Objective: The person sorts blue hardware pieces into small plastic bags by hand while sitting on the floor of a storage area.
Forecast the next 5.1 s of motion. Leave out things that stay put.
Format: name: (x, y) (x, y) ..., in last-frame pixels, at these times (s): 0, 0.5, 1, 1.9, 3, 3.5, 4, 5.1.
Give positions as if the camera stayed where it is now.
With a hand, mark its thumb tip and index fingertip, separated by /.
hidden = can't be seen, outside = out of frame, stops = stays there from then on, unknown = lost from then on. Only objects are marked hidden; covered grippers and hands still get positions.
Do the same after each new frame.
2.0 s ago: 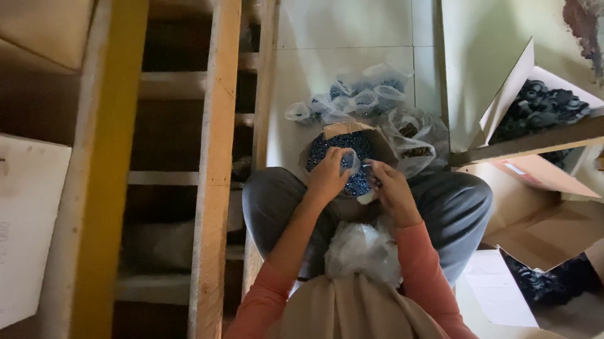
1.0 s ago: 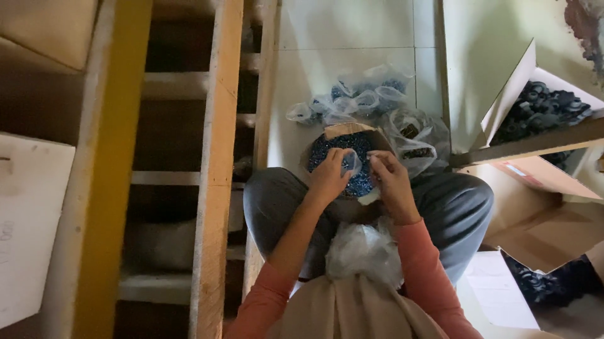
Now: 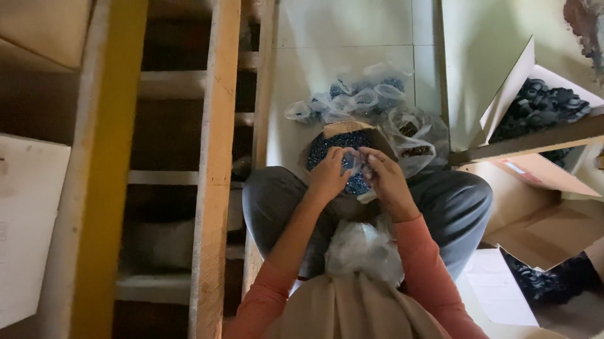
right hand: (371, 157)/(361, 149) (374, 165)/(367, 166) (360, 151)/(355, 152) (368, 156)/(362, 152) (351, 158)/(354, 148) (385, 166)/(382, 153) (352, 163)/(346, 146) (365, 150)/(366, 137)

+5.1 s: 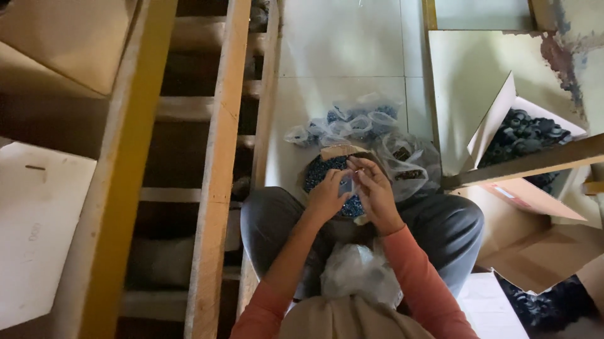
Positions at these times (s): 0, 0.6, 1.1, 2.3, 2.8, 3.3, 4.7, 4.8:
left hand: (348, 193)/(348, 174) (348, 193)/(347, 173) (348, 193)/(348, 172) (337, 184)/(345, 168) stops
right hand: (360, 172)/(361, 160) (390, 182)/(379, 181) (367, 186)/(361, 175) (350, 172)/(353, 171) (344, 168)/(348, 178) (345, 185)/(347, 183) (367, 176)/(360, 173) (366, 173)/(358, 171)

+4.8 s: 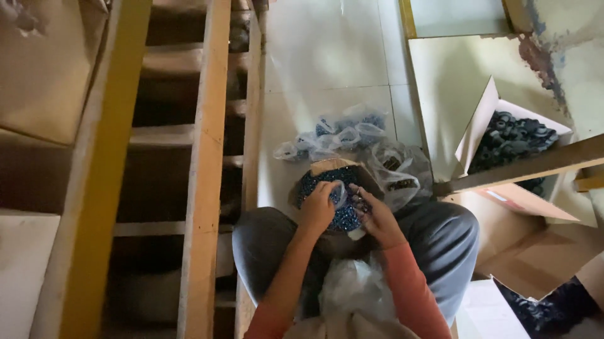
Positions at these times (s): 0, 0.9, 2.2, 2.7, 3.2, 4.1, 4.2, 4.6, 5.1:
right hand: (356, 187)/(349, 185) (366, 192)/(357, 190) (345, 189)/(344, 199) (353, 195)/(341, 194) (340, 193)/(336, 180) (333, 199)/(332, 195) (332, 197)/(335, 193) (339, 196)/(342, 191) (348, 185)/(354, 181)

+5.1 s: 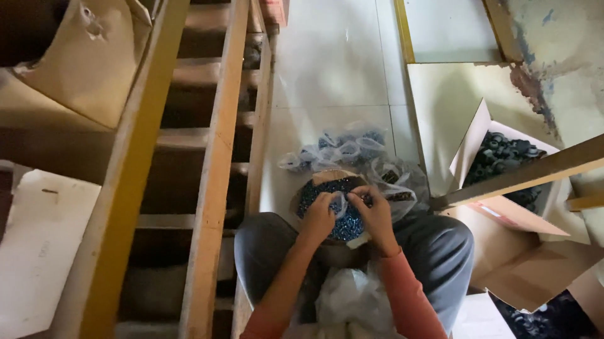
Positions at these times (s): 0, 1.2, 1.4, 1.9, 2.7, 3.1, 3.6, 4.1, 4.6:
right hand: (347, 193)/(354, 190) (340, 212)/(343, 201) (362, 212)/(359, 198) (345, 202)/(338, 193) (328, 204)/(331, 188) (361, 209)/(357, 202) (333, 205)/(334, 206) (358, 207)/(357, 212) (344, 205)/(341, 196)

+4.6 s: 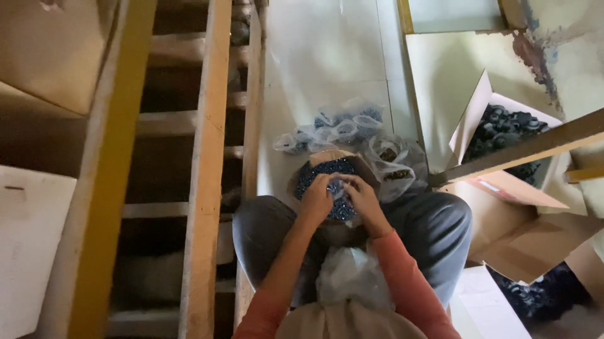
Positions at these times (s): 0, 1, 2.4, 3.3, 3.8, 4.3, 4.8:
right hand: (342, 185)/(339, 176) (353, 196)/(350, 187) (337, 189)/(335, 164) (352, 172)/(351, 153) (338, 201)/(341, 193) (334, 186)/(336, 194) (347, 208)/(345, 204)

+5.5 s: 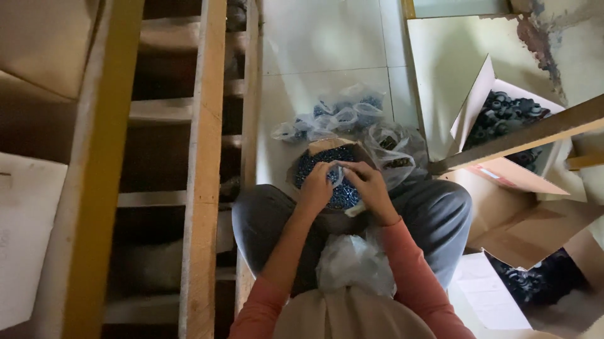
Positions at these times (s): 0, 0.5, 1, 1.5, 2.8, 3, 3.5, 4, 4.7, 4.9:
left hand: (325, 177)/(335, 165) (325, 179)/(335, 163) (326, 178)/(335, 163) (325, 178)/(335, 162) (326, 176)/(331, 161) (322, 168)/(324, 157) (320, 166)/(328, 166) (319, 169)/(329, 162) stops
right hand: (342, 167)/(340, 162) (360, 180)/(361, 179) (343, 176)/(337, 163) (361, 169)/(361, 164) (356, 166)/(351, 160) (347, 190)/(345, 182) (338, 192)/(326, 180) (326, 203)/(326, 193) (360, 175)/(352, 169) (359, 174)/(351, 174)

